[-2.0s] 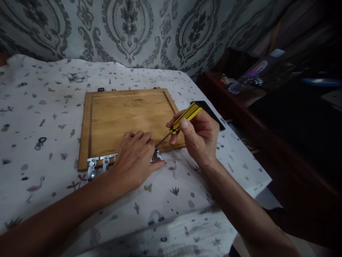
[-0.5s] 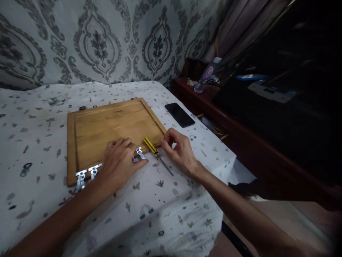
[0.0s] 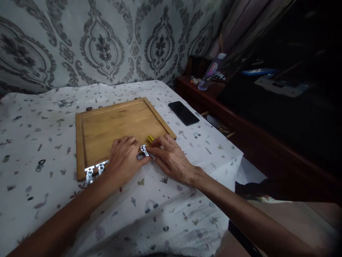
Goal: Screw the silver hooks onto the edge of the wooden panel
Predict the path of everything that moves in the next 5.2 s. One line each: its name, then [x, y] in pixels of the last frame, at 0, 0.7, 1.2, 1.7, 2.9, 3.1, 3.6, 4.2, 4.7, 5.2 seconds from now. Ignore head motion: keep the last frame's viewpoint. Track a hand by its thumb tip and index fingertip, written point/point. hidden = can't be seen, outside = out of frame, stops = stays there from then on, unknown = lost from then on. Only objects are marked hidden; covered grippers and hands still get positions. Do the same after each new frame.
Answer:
yellow and black screwdriver: [152, 141] [152, 141] [151, 138] hidden [149, 131] [149, 131] [149, 131] [149, 128] [145, 127] [154, 129]
left hand: [148, 155]/[139, 154] [148, 156]/[140, 152] [144, 133]/[148, 131] unknown

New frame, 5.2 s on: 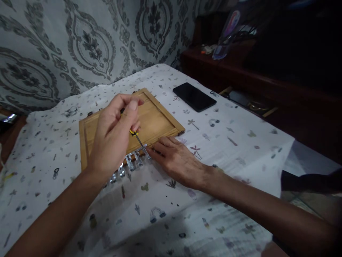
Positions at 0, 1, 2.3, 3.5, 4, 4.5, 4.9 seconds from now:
yellow and black screwdriver: [134, 131] [134, 130] [138, 134] [147, 135] [164, 136] [148, 134] [147, 135]
left hand: [140, 94]/[143, 109] [142, 87]/[143, 98] [123, 94]/[144, 107] [140, 96]/[152, 108] [156, 106]/[165, 112] [132, 95]/[141, 101] [131, 105]/[150, 106]
right hand: [153, 154]/[150, 154] [154, 154]/[149, 152] [155, 155]/[151, 154] [155, 154]/[153, 156] stops

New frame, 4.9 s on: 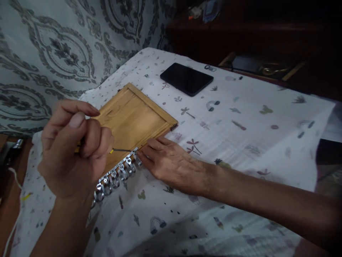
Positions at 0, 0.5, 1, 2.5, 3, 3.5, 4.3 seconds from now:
yellow and black screwdriver: [111, 150] [114, 150] [101, 140] [105, 141] [113, 149] stops
left hand: [86, 118]/[95, 118] [98, 113]/[107, 116] [95, 89]/[122, 116] [76, 94]/[99, 107] [98, 103]/[103, 112] [103, 106]/[109, 118] [89, 92]/[116, 116]
right hand: [147, 158]/[147, 160] [148, 158]/[146, 161] [146, 158]/[145, 160] [148, 158]/[144, 159] [147, 159]/[145, 159] [147, 159]/[145, 160] [143, 169]/[146, 160]

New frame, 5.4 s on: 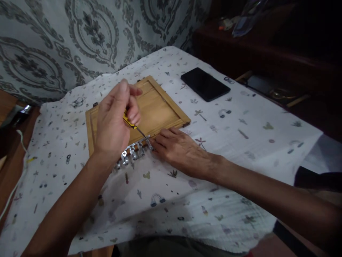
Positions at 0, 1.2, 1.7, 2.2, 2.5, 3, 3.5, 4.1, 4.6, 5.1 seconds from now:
yellow and black screwdriver: [131, 124] [125, 118] [135, 117] [139, 120] [140, 121] [144, 119] [149, 116] [146, 116] [133, 115] [138, 119]
left hand: [136, 76]/[143, 97] [94, 83]/[128, 99] [124, 80]/[137, 104] unknown
right hand: [154, 148]/[153, 145] [160, 146]/[155, 147] stops

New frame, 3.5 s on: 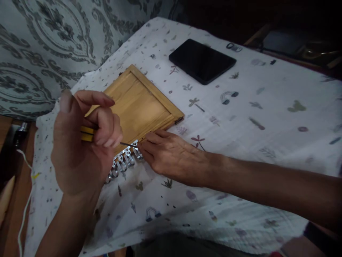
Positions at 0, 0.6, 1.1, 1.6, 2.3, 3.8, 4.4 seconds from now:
yellow and black screwdriver: [99, 137] [110, 129] [94, 132] [99, 137] [95, 142] [98, 145] [103, 145]
left hand: [78, 80]/[112, 109] [119, 139]/[116, 123] [107, 136]/[87, 116] [113, 142]/[97, 128] [110, 147]/[93, 132] [108, 148]/[93, 138] [111, 144]/[114, 137]

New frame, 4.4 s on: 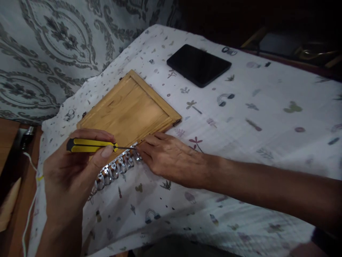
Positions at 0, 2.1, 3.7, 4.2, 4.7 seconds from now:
yellow and black screwdriver: [103, 147] [100, 148] [101, 145] [97, 145] [93, 146]
left hand: [110, 146]/[113, 139] [104, 148]/[85, 138] [106, 150]/[93, 127] unknown

